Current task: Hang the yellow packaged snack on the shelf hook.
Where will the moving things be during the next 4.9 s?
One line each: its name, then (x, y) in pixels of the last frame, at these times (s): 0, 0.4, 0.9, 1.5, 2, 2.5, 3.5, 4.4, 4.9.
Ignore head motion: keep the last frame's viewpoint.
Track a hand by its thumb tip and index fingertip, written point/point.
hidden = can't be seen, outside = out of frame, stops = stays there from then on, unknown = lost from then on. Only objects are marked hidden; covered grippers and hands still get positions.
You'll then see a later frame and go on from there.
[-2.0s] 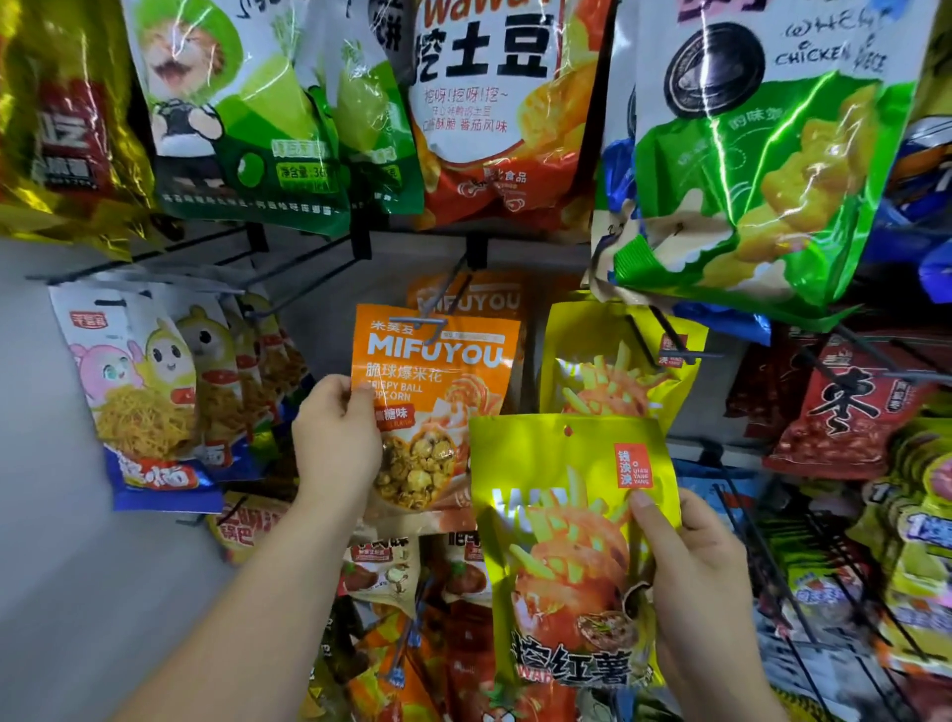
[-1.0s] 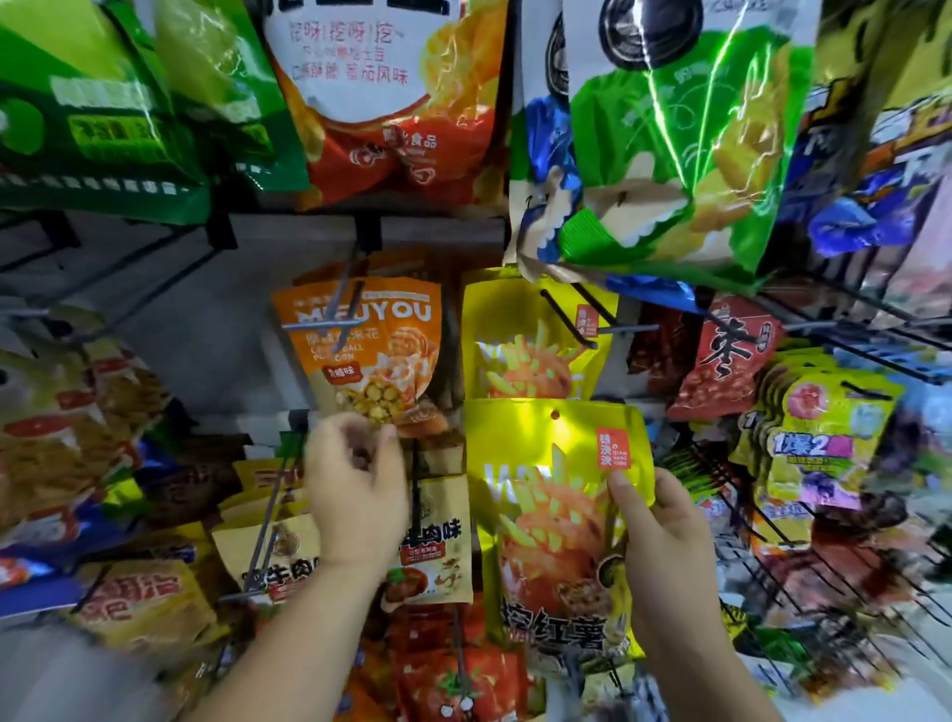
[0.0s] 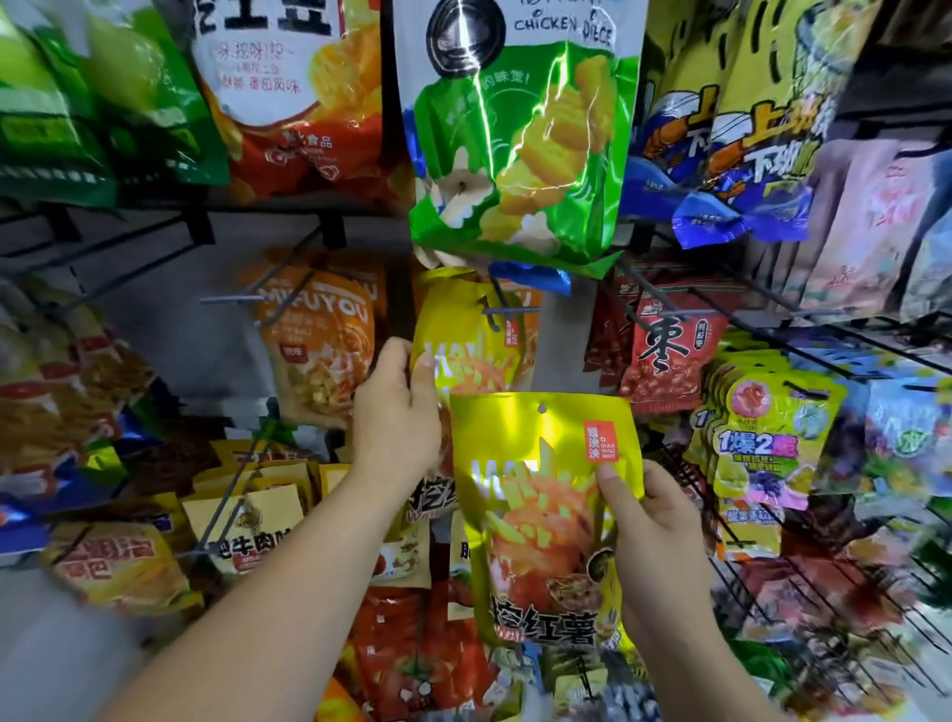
yellow sweet potato snack bag: (544, 521) (569, 537) (553, 516) (481, 557) (349, 540) (341, 534) (103, 541) (46, 514) (57, 506)
yellow sweet potato snack bag: (464, 357) (456, 460) (444, 497) (417, 640) (307, 685) (307, 670) hidden hidden hidden
orange MIFUYOU popcorn bag: (521, 320) (521, 320) (521, 320) (521, 320) (480, 359) (498, 395) (3, 461) outside outside
left hand: (423, 350)/(427, 377) (413, 376)/(429, 397) (418, 434)/(457, 444) (407, 477)/(429, 484) (268, 478)/(293, 472) (259, 476)/(289, 482) (16, 479)/(58, 487) outside outside
right hand: (605, 459)/(586, 462) (635, 468)/(615, 470) (622, 440)/(607, 467) (532, 458)/(552, 498) (503, 323)/(518, 334) (523, 336)/(509, 355) (346, 375)/(326, 390) (321, 379)/(288, 378) (329, 362)/(300, 368)

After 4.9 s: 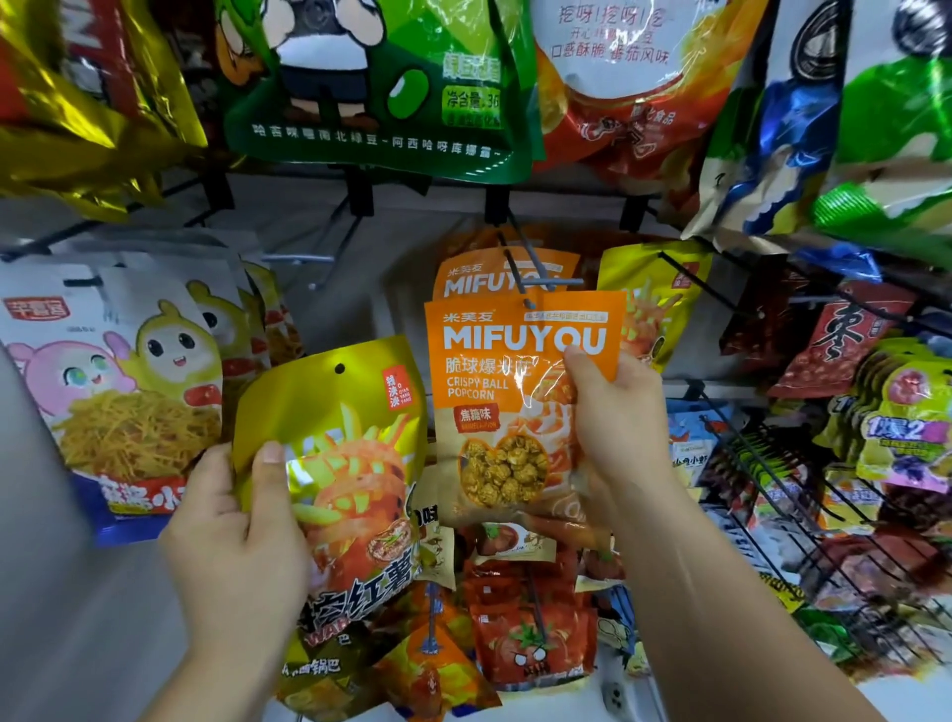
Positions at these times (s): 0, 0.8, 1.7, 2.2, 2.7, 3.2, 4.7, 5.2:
yellow sweet potato snack bag: (345, 488) (382, 500) (563, 500) (567, 505) (617, 505) (628, 568) (474, 437) (491, 429)
yellow sweet potato snack bag with black seal: (652, 305) (652, 305) (662, 336) (758, 410) (822, 517) (738, 556) (641, 520) (662, 530)
orange MIFUYOU popcorn bag: (521, 417) (508, 336) (515, 303) stops
orange MIFUYOU popcorn bag: hidden hidden hidden (904, 283) (904, 283) (904, 283) (692, 321) (814, 371)
left hand: (264, 445)/(280, 458) (304, 432)/(320, 442) (491, 426)/(528, 460) (497, 432)/(522, 449) (561, 425)/(591, 435) (599, 453)/(636, 450) (506, 440)/(521, 445) (526, 441)/(538, 441)
right hand: (568, 347)/(548, 352) (564, 319)/(569, 355) (668, 311)/(672, 341) (766, 343)/(747, 363) (792, 404)/(771, 415) (695, 434)/(678, 459) (665, 315)/(651, 316) (719, 326)/(701, 366)

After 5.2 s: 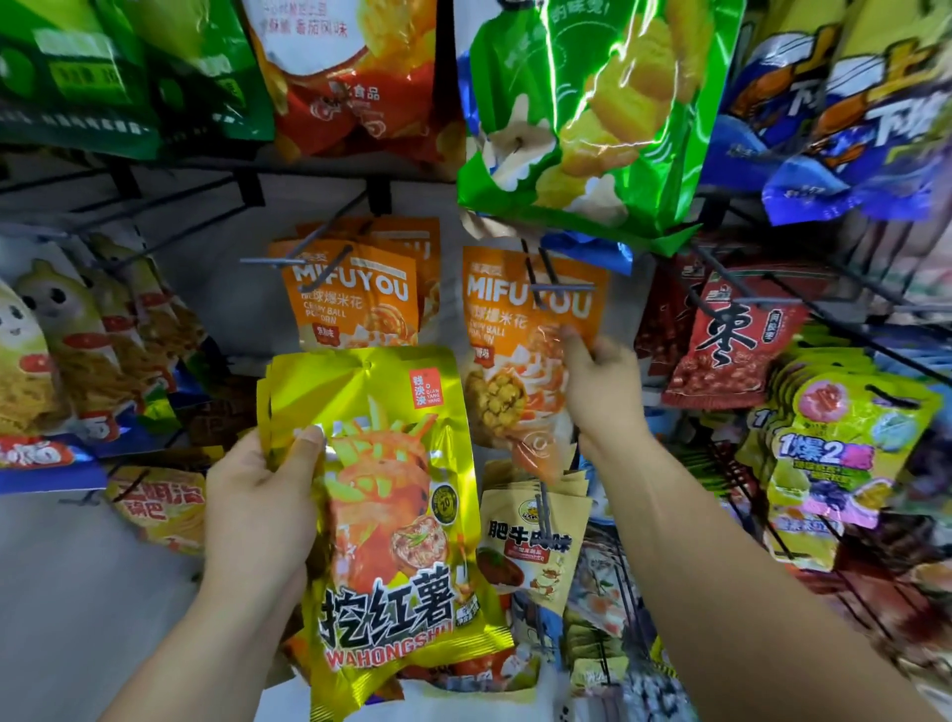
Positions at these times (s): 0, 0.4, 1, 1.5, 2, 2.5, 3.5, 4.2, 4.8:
yellow sweet potato snack bag: (266, 409) (195, 420) (31, 397) outside outside outside (43, 402) (177, 396) (335, 407)
yellow sweet potato snack bag with black seal: (384, 521) (338, 529) (168, 514) (80, 518) (49, 500) (73, 518) (132, 526) (209, 538) (391, 539)
orange MIFUYOU popcorn bag: (524, 362) (508, 444) (270, 440) (221, 422) (250, 402) (283, 399) (341, 299) (349, 300) (349, 300)
left hand: (311, 424)/(327, 426) (248, 425)/(270, 431) (88, 408)/(104, 431) (18, 399)/(25, 431) outside (18, 402)/(23, 427) (97, 419)/(107, 430) (218, 419)/(225, 430) (334, 399)/(374, 418)
right hand: (562, 321)/(549, 363) (579, 382)/(546, 409) (426, 384)/(394, 414) (371, 356)/(335, 379) (363, 348)/(336, 366) (371, 347)/(347, 366) (314, 352)/(328, 275) (322, 433)/(336, 435) (494, 447)/(489, 462)

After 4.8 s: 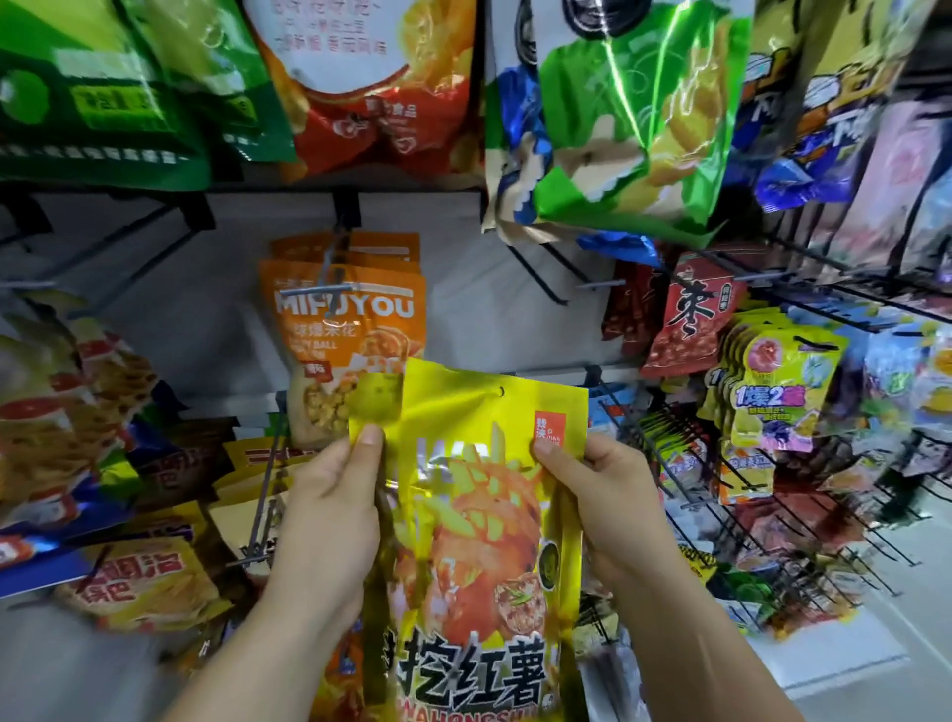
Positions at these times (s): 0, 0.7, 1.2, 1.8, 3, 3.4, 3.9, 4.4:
yellow sweet potato snack bag: (375, 432) (423, 502) (426, 515) (473, 536) (598, 508) (592, 421) (573, 412) (541, 357)
yellow sweet potato snack bag: hidden (413, 655) (416, 685) hidden (472, 500) (443, 493) (434, 496) (456, 486)
yellow sweet potato snack bag with black seal: (479, 548) (592, 430) (590, 430) (537, 360) (541, 272) (541, 272) (541, 272) hidden
left hand: (372, 424)/(418, 435) (328, 426)/(375, 471) (320, 446)/(370, 497) (369, 430)/(410, 455) (425, 426)/(468, 422) (350, 433)/(407, 454) (343, 440)/(399, 477) (363, 423)/(417, 432)
right hand: (534, 441)/(530, 457) (620, 340)/(616, 374) (610, 332)/(639, 376) (566, 280)/(562, 308) (611, 387)/(611, 398) (626, 318)/(623, 343) (606, 313)/(604, 336) (572, 282)/(579, 306)

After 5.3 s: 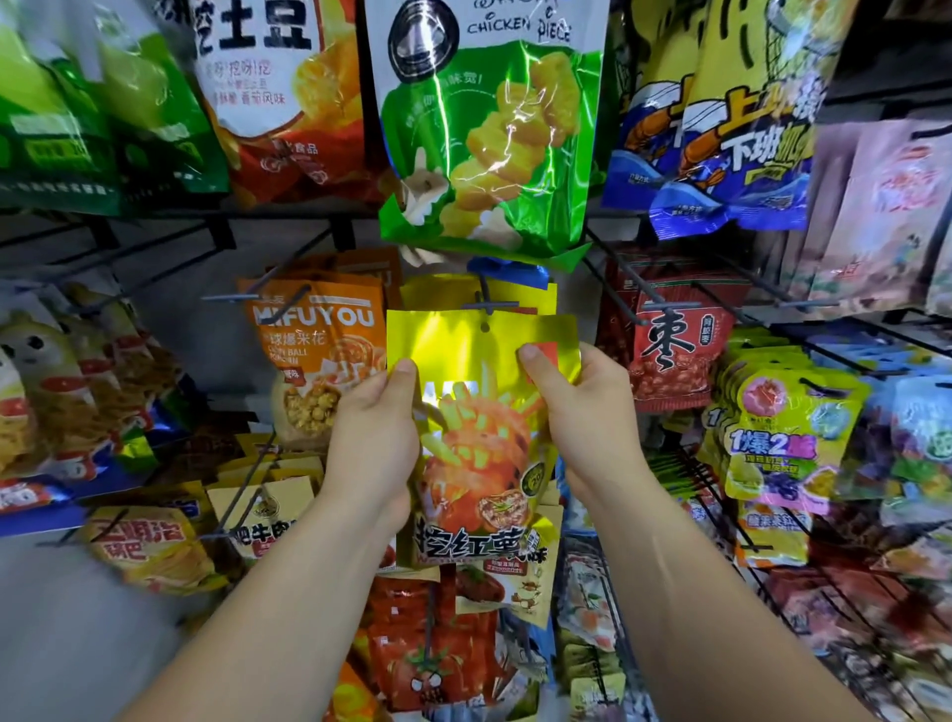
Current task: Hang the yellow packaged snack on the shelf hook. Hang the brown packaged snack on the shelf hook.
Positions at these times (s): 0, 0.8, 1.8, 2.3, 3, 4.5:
yellow sweet potato snack bag: (479, 439) (475, 393) (474, 375) stops
beige beef-flavor snack packet: (265, 518) (265, 518) (265, 518) (265, 518) (265, 518) (168, 498)
beige beef-flavor snack packet: (398, 517) (398, 517) (398, 517) (398, 517) (398, 517) (287, 498)
beige beef-flavor snack packet: (513, 573) (513, 573) (513, 573) (509, 547) (494, 527) (504, 531)
left hand: (414, 361)/(417, 391) (414, 339)/(420, 367) (432, 540)/(433, 558) (469, 513)/(465, 516) (462, 510)/(458, 513) (243, 520)/(247, 514)
right hand: (527, 345)/(526, 361) (515, 338)/(561, 375) (565, 496)/(568, 499) (543, 515)/(548, 500) (534, 515)/(550, 493) (398, 516)/(400, 543)

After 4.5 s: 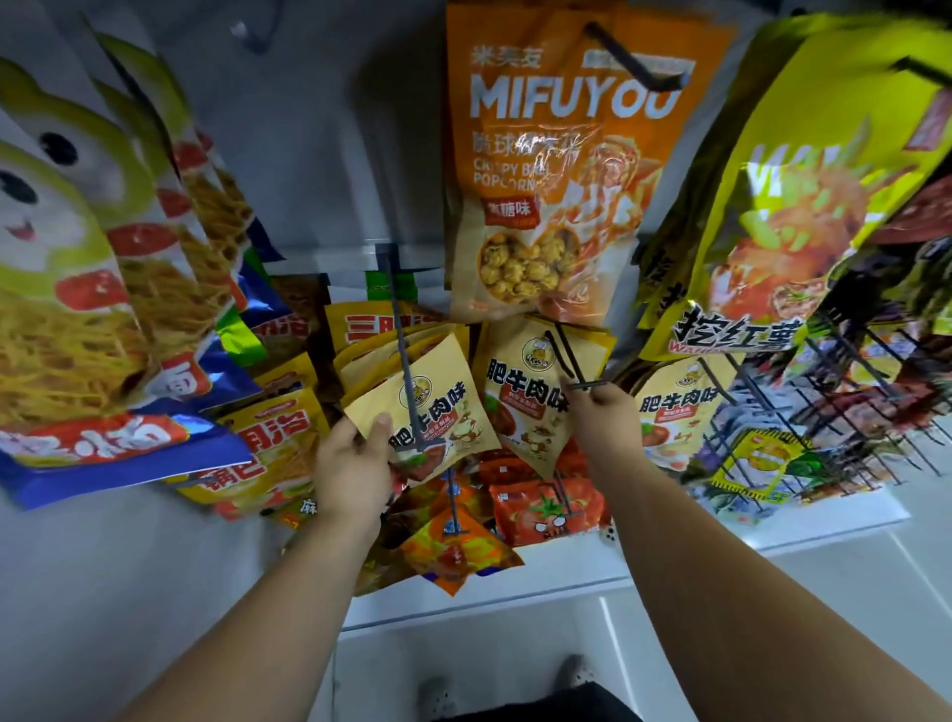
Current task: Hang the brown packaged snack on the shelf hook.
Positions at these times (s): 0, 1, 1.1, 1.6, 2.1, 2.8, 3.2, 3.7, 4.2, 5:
beige beef-flavor snack packet: (424, 414) (547, 540) (619, 553) (945, 573) outside (930, 536) outside outside (906, 430) (790, 390)
beige beef-flavor snack packet: (535, 390) (630, 478) (671, 491) (861, 489) (833, 485) (788, 408) (783, 391) (783, 391) hidden hidden
left hand: (382, 413)/(387, 405) (392, 492)/(408, 480) (423, 498)/(438, 489) (590, 498)/(612, 499) (617, 507)/(647, 497) (625, 496)/(638, 481) (670, 464)/(688, 452) (673, 424)/(680, 416) (660, 391)/(670, 390) (622, 386)/(602, 367)
right hand: (567, 387)/(578, 416) (630, 437)/(618, 454) (656, 445)/(646, 461) (785, 431)/(766, 456) (761, 421)/(740, 445) (722, 373)/(760, 414) (749, 385)/(749, 383) (744, 412)/(756, 432) (681, 476)/(689, 416) (644, 420)/(645, 362)

